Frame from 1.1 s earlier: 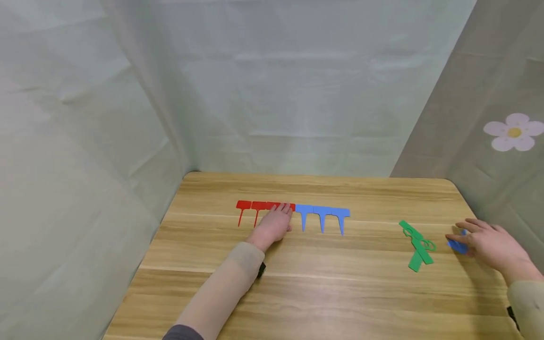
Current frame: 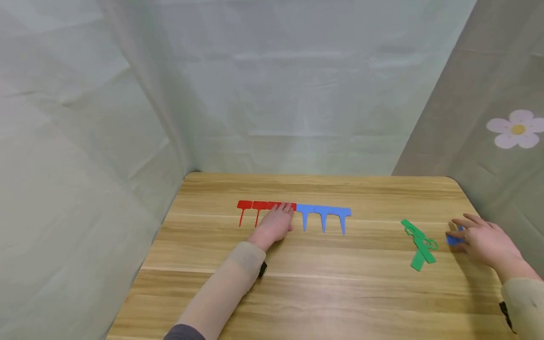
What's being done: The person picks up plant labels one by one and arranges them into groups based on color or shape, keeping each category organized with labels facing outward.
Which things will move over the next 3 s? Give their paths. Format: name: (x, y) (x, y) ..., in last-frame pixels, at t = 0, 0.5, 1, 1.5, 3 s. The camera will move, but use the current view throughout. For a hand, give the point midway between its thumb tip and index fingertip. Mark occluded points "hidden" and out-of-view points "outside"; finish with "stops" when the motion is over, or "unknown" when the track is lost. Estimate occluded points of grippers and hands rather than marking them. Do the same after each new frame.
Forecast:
blue T-shaped plant label: (456, 238) (454, 240) (455, 242) (463, 247) hidden

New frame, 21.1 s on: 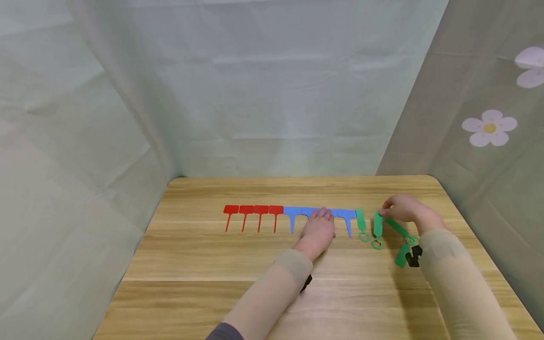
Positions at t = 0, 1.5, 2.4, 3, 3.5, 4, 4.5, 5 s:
right hand: (374, 213) (365, 211) (374, 215) (392, 232) (393, 260) (394, 263) (398, 263) (399, 263)

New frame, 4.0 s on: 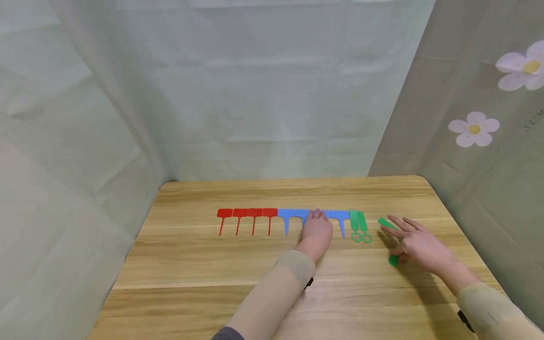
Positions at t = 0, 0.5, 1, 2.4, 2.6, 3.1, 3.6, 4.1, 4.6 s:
green ring-ended plant label: (395, 258) (395, 255) (395, 255) (381, 227) (379, 225) (374, 224) stops
right hand: (386, 262) (391, 262) (391, 262) (374, 219) (372, 218) stops

